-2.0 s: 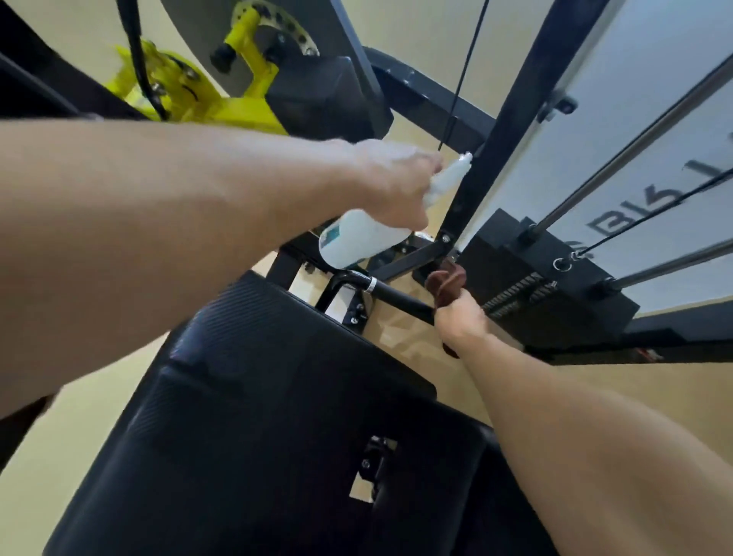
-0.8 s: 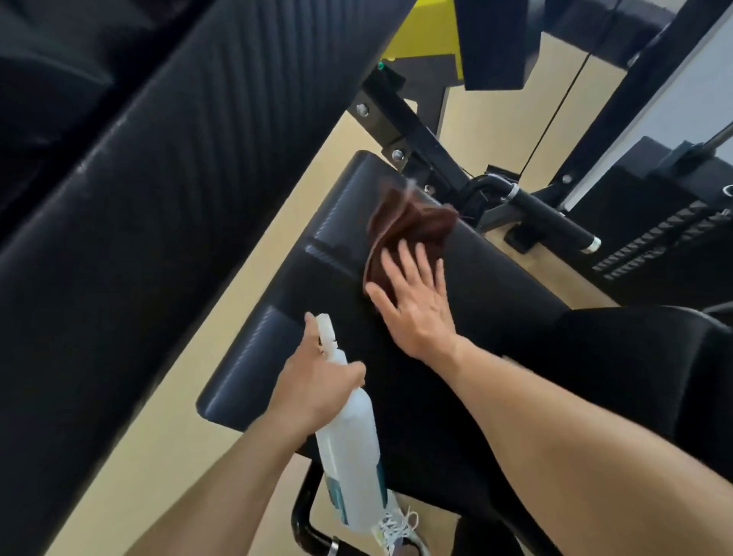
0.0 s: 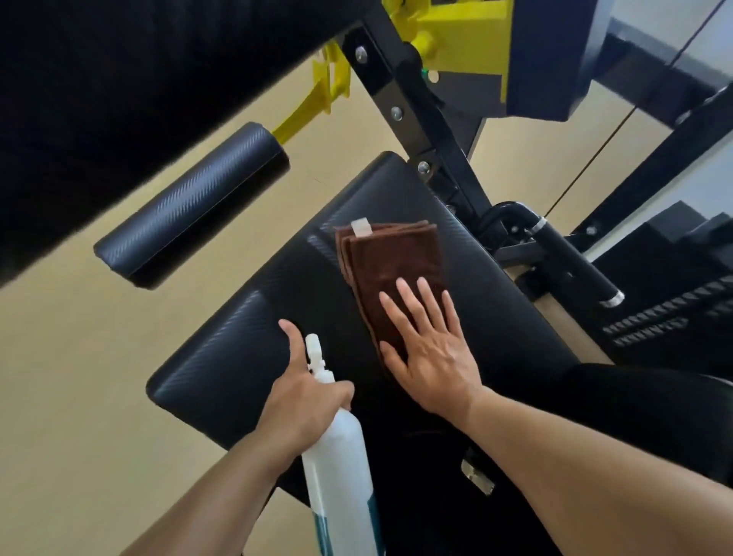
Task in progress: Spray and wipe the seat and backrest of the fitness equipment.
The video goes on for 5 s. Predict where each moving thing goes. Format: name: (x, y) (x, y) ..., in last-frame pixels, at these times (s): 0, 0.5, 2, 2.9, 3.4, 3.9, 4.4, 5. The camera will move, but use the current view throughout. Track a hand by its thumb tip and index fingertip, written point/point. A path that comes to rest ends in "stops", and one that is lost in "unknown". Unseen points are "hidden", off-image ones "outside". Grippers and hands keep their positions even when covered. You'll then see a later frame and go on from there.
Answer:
white spray bottle: (337, 464) (267, 551) (349, 408) (344, 402) (322, 418) outside outside outside
brown towel: (392, 281) (283, 354) (491, 343) (516, 359) (496, 327) (281, 386) (305, 445) (189, 393)
left hand: (347, 394)/(280, 310) (266, 474)/(215, 403) (352, 328)/(348, 335) (347, 340)/(367, 313) (319, 377)/(344, 340) outside/(146, 481) outside outside
right hand: (386, 343)/(387, 295) (274, 424)/(269, 370) (513, 301)/(522, 287) (494, 346)/(510, 329) (488, 326)/(502, 302) (255, 416)/(243, 387) (314, 508)/(282, 484) (215, 439)/(175, 404)

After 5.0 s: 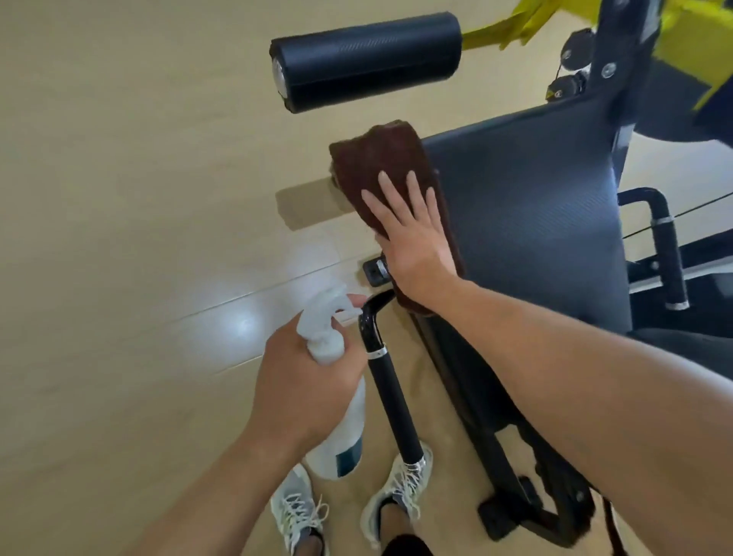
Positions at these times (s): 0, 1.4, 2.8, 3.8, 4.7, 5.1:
white spray bottle: (344, 418) outside (303, 516) (322, 535) outside outside
brown towel: (389, 183) (493, 444) (349, 353) (377, 376) (399, 445) outside
left hand: (350, 341)/(364, 329) (366, 477)/(369, 470) (308, 431)/(314, 395) (342, 438)/(355, 420) (357, 446)/(365, 406) (550, 477)/(542, 437)
right hand: (383, 231)/(372, 187) (530, 477)/(495, 449) (343, 334)/(363, 327) (364, 386)/(381, 377) (382, 458)/(397, 448) outside

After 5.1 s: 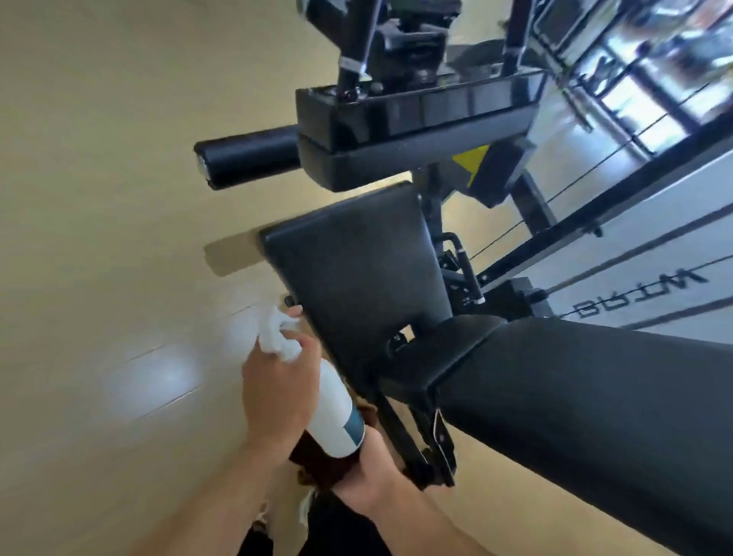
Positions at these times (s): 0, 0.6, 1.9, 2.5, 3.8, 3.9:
white spray bottle: (326, 395) (485, 356) (461, 353) (440, 386) (413, 346) (399, 350)
brown towel: (330, 456) (529, 372) outside outside (592, 364) (583, 363)
left hand: (304, 345)/(302, 334) (511, 320)/(546, 276) (523, 370)/(552, 366) (501, 393)/(519, 387) (459, 335)/(465, 323) (442, 340)/(452, 332)
right hand: (333, 416)/(307, 421) (529, 374)/(542, 350) outside outside (552, 354)/(593, 339) (547, 353)/(584, 338)

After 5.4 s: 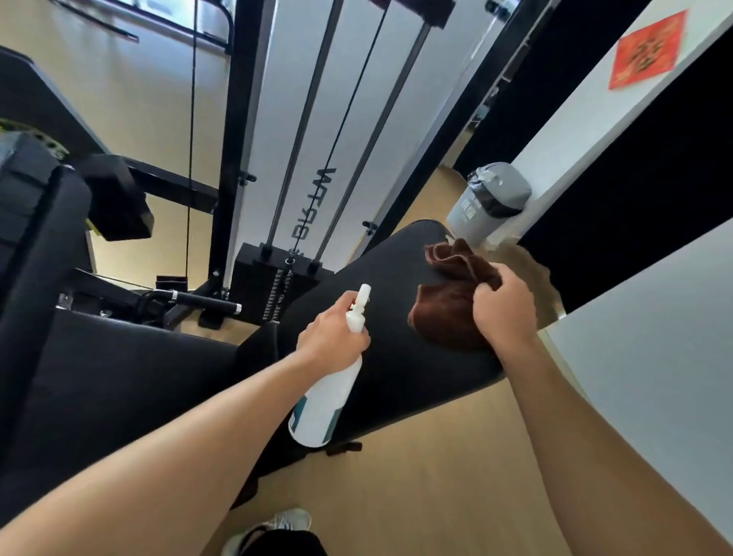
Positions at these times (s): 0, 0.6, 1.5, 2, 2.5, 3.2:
white spray bottle: (332, 384) (364, 348) (357, 405) (313, 473) (283, 496) (220, 358)
brown towel: (452, 298) (446, 324) (337, 505) (385, 498) (564, 395) (332, 375)
left hand: (361, 333)/(366, 307) (398, 307)/(409, 285) (410, 388)/(424, 377) (365, 444)/(376, 423) (329, 453)/(336, 442) (276, 321)/(293, 284)
right hand: (492, 287)/(493, 281) (474, 332)/(469, 313) (355, 481)/(338, 467) (423, 494)/(405, 481) (597, 394)/(587, 365) (322, 414)/(316, 373)

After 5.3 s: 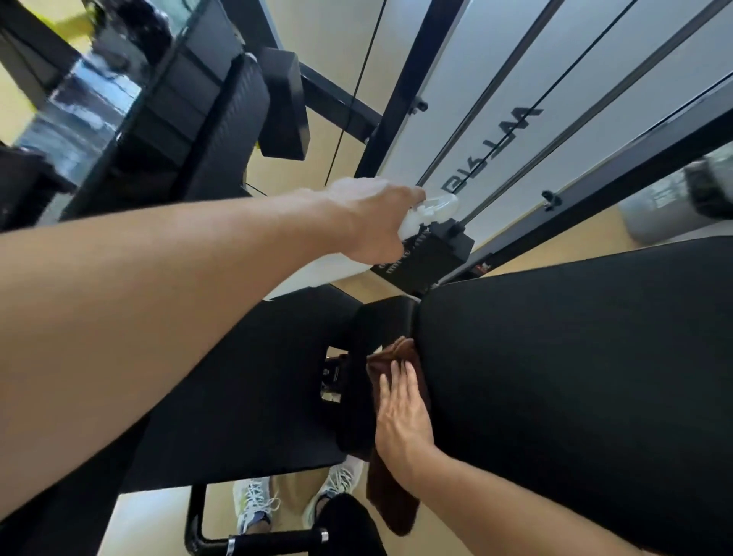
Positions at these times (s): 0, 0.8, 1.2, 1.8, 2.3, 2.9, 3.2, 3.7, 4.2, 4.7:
white spray bottle: (332, 267) (336, 275) (341, 279) (347, 282) (359, 274) (411, 253) (358, 276) (352, 289) stops
brown towel: (389, 413) (387, 420) (427, 431) (474, 346) (467, 289) (490, 294) (565, 328) (518, 356) (449, 412) (503, 299)
left hand: (396, 241)/(419, 204) (402, 254)/(427, 217) (412, 258)/(436, 218) (419, 259)/(446, 219) (422, 260)/(439, 213) (406, 257)/(440, 217) (423, 256)/(460, 210) (421, 271)/(457, 235) (422, 277)/(464, 234) (424, 276)/(461, 234)
right hand: (375, 405)/(382, 361) (368, 463)/(384, 418) (459, 395)/(454, 346) (457, 365)/(472, 325) (480, 262)/(494, 269) (529, 255)/(526, 260) (572, 312)/(561, 305) (508, 361)/(502, 316) (430, 461)/(425, 419) (471, 309)/(477, 290)

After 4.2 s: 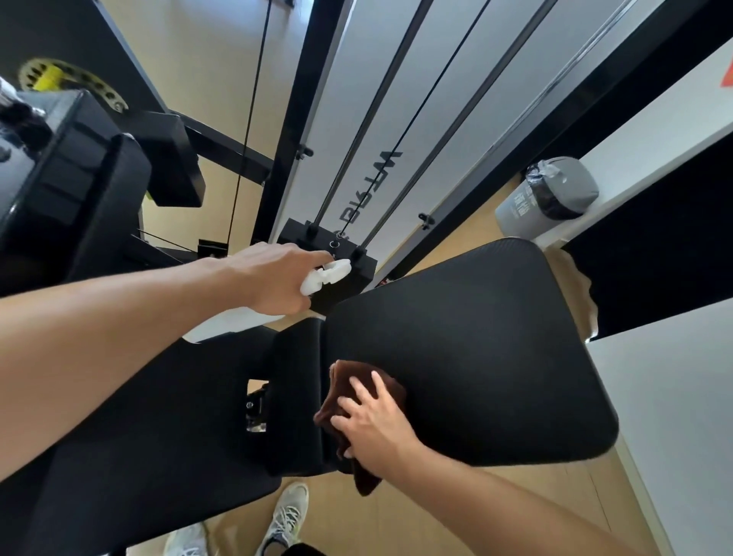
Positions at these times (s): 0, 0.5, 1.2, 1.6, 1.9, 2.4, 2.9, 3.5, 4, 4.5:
white spray bottle: (250, 318) (249, 317) (340, 380) (399, 385) (396, 374) (402, 360) (308, 384) (437, 397) (408, 500) outside
brown towel: (355, 407) (385, 305) (543, 326) (552, 359) (530, 300) (487, 259) (366, 305) (519, 265) (569, 386) (466, 420)
left hand: (306, 296)/(335, 258) (308, 295)/(334, 258) (394, 343)/(442, 310) (460, 346)/(489, 308) (450, 334)/(467, 299) (444, 313)/(449, 276) (330, 322)/(335, 285) (484, 348)/(505, 306) (450, 437)/(464, 402) (372, 507)/(368, 467)
right hand: (343, 452)/(337, 419) (362, 318)/(366, 301) (537, 336)/(552, 297) (526, 366)/(572, 318) (521, 301)/(561, 257) (487, 234)/(494, 236) (359, 300)/(361, 297) (525, 261)/(532, 251) (568, 408)/(578, 355) (459, 464)/(435, 430)

